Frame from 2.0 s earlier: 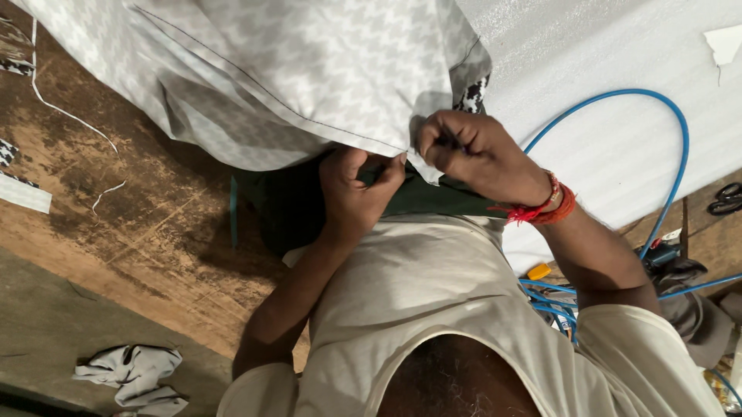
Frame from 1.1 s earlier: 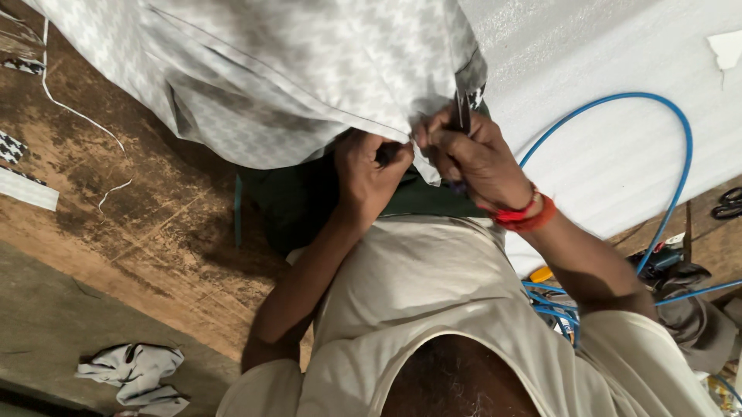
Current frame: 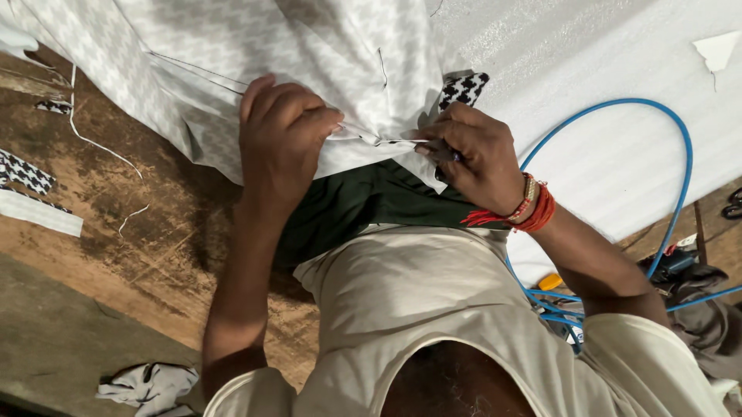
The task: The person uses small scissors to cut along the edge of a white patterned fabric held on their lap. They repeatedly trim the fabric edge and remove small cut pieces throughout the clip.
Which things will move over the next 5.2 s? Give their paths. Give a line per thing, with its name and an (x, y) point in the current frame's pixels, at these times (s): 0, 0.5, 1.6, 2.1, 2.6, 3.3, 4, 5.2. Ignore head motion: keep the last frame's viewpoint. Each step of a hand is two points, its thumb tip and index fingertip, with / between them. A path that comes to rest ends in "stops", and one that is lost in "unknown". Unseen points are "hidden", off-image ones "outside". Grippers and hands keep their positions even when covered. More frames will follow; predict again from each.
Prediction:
white houndstooth patterned fabric: (290, 76) (283, 82) (284, 85) (284, 89) stops
small purple-handled scissors: (443, 152) (452, 151) (460, 146) (459, 156) (471, 157) (458, 153) (482, 175) (423, 173)
left hand: (336, 120)/(334, 116) (316, 115)/(316, 117) (369, 152)/(365, 142) (377, 174)/(369, 178) (350, 218)/(335, 204) (413, 184)/(396, 179) (369, 172)/(374, 173) (389, 166)/(380, 161)
right hand: (432, 149)/(422, 134) (417, 161)/(406, 148) (429, 161)/(417, 152) (429, 169)/(419, 160) (449, 169)/(429, 157) (419, 167)/(414, 155) (458, 160)/(440, 144) (412, 171)/(409, 148)

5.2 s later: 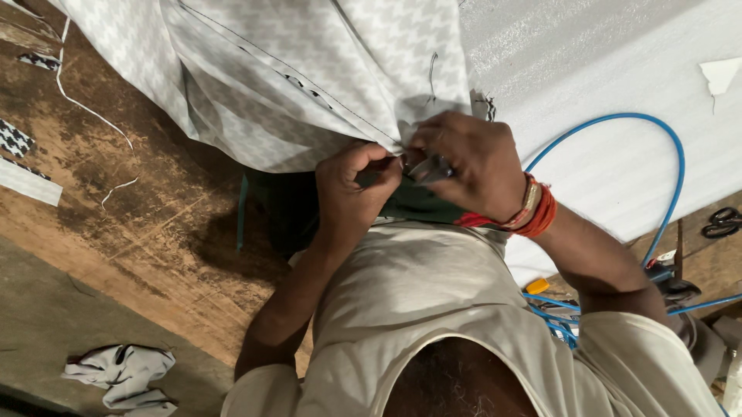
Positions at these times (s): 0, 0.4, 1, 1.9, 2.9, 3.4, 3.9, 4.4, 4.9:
small purple-handled scissors: (432, 169) (444, 165) (473, 157) (427, 145) (407, 147) (402, 150) (402, 154) (403, 154) (418, 148)
left hand: (397, 159)/(388, 153) (397, 160)/(391, 152) (382, 157)/(376, 147) (378, 134)/(371, 124) (378, 146)/(370, 144) (377, 154)/(372, 149) (379, 152)/(375, 153) (382, 157)/(375, 156) (390, 176)/(384, 177)
right hand: (421, 167)/(421, 142) (431, 165)/(426, 144) (448, 170)/(443, 174) (420, 161)/(422, 138) (401, 163)/(408, 135) (394, 162)/(403, 134) (393, 165)/(399, 146) (394, 167)/(400, 148) (406, 152)/(417, 140)

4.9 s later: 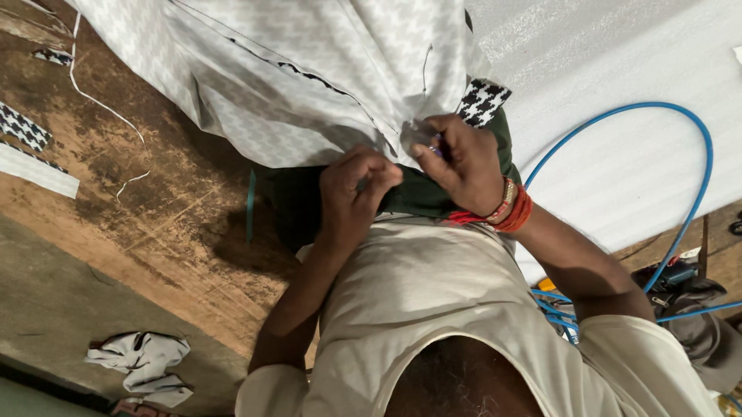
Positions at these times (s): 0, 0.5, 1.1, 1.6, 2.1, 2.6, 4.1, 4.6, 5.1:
white houndstooth patterned fabric: (301, 70) (302, 69) (302, 66) (306, 66) (296, 55) (294, 39) (283, 43) stops
small purple-handled scissors: (427, 140) (437, 141) (449, 130) (455, 87) (501, 107) (499, 118) (461, 118) (456, 128) (458, 124)
left hand: (398, 170)/(392, 170) (406, 145)/(387, 121) (423, 140)/(401, 137) (398, 163)/(381, 167) (331, 72)/(332, 55) (277, 88)/(273, 90) (393, 102)/(388, 98) (395, 133)/(392, 122) (381, 142)/(381, 136)
right hand: (415, 145)/(426, 132) (418, 150)/(426, 132) (425, 140)/(428, 133) (445, 88)/(442, 78) (465, 109)/(469, 110) (466, 116)/(463, 114) (420, 134)/(418, 126) stops

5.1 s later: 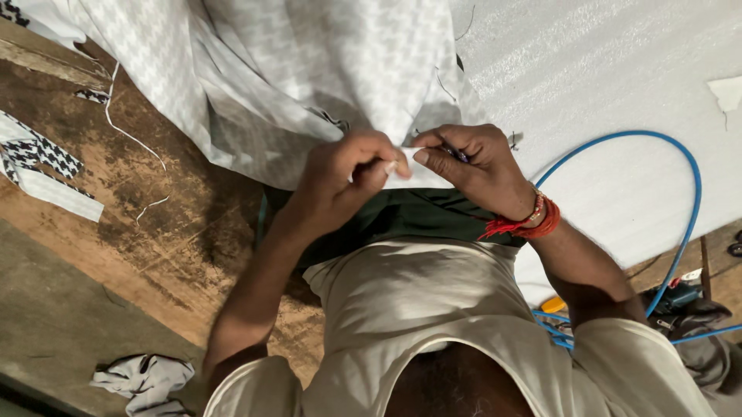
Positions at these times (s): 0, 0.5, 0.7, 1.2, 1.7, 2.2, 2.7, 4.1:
white houndstooth patterned fabric: (299, 83) (298, 87) (308, 90) (313, 97) (315, 93) (311, 94) stops
small purple-handled scissors: (454, 152) (460, 170) (461, 165) (479, 119) (451, 213) (459, 204) (448, 188) (453, 142)
left hand: (383, 168)/(383, 163) (334, 190)/(317, 182) (418, 192)/(398, 174) (383, 193)/(379, 185) (401, 146)/(398, 157) (404, 136)/(410, 139) (386, 173)/(384, 167) (406, 165)/(401, 152)
right hand: (422, 162)/(417, 153) (428, 182)/(420, 167) (443, 176)/(421, 160) (462, 93)/(453, 88) (449, 198)/(432, 178) (453, 192)/(436, 168) (431, 194)/(423, 170) (440, 171)/(430, 170)

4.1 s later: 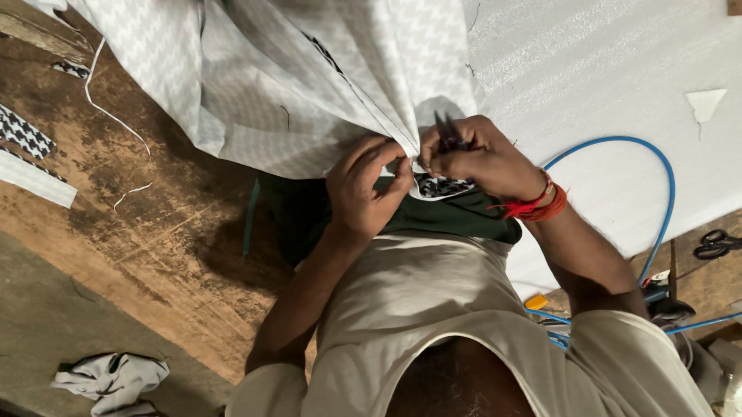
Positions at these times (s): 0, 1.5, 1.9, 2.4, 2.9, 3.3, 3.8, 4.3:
white houndstooth patterned fabric: (308, 79) (309, 72) (308, 62) (302, 63) (299, 63) (301, 67) (309, 75) (322, 54)
small purple-handled scissors: (452, 138) (451, 123) (548, 138) (444, 130) (464, 140) (447, 145) (533, 181) (592, 160)
left hand: (406, 159)/(402, 145) (397, 143)/(393, 142) (398, 118)/(382, 121) (370, 139)/(366, 132) (401, 171)/(395, 162) (408, 171)/(407, 143) outside outside
right hand: (438, 167)/(428, 165) (430, 129)/(430, 131) (513, 130)/(508, 140) (415, 121)/(425, 123) (428, 149)/(417, 134) (414, 165)/(428, 149) (490, 187)/(495, 174) (547, 153)/(553, 146)

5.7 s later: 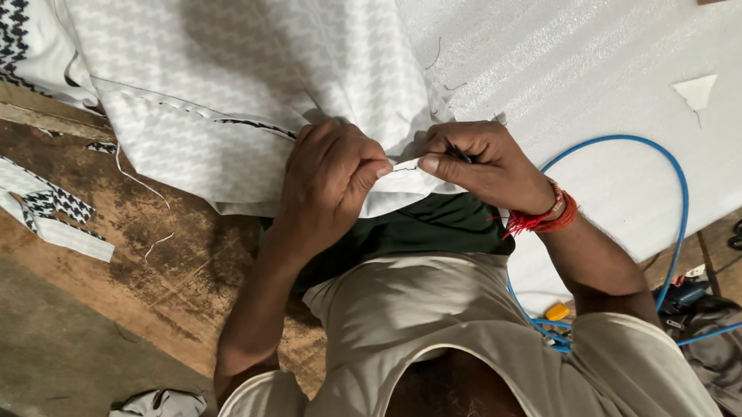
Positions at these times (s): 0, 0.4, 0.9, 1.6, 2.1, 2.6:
white houndstooth patterned fabric: (261, 102) (262, 102) (263, 102) (269, 103) (292, 112) (297, 116)
small purple-handled scissors: (459, 153) (456, 153) (460, 153) (473, 178) (446, 237) (526, 67)
left hand: (390, 164)/(373, 163) (396, 165)/(392, 161) (379, 164)/(374, 158) (241, 169)/(219, 143) (410, 189)/(401, 190) (403, 201)/(380, 209)
right hand: (424, 165)/(432, 170) (423, 166)/(414, 162) (425, 163)/(436, 167) (455, 173)/(443, 158) (414, 246)/(420, 221) (498, 64)/(488, 63)

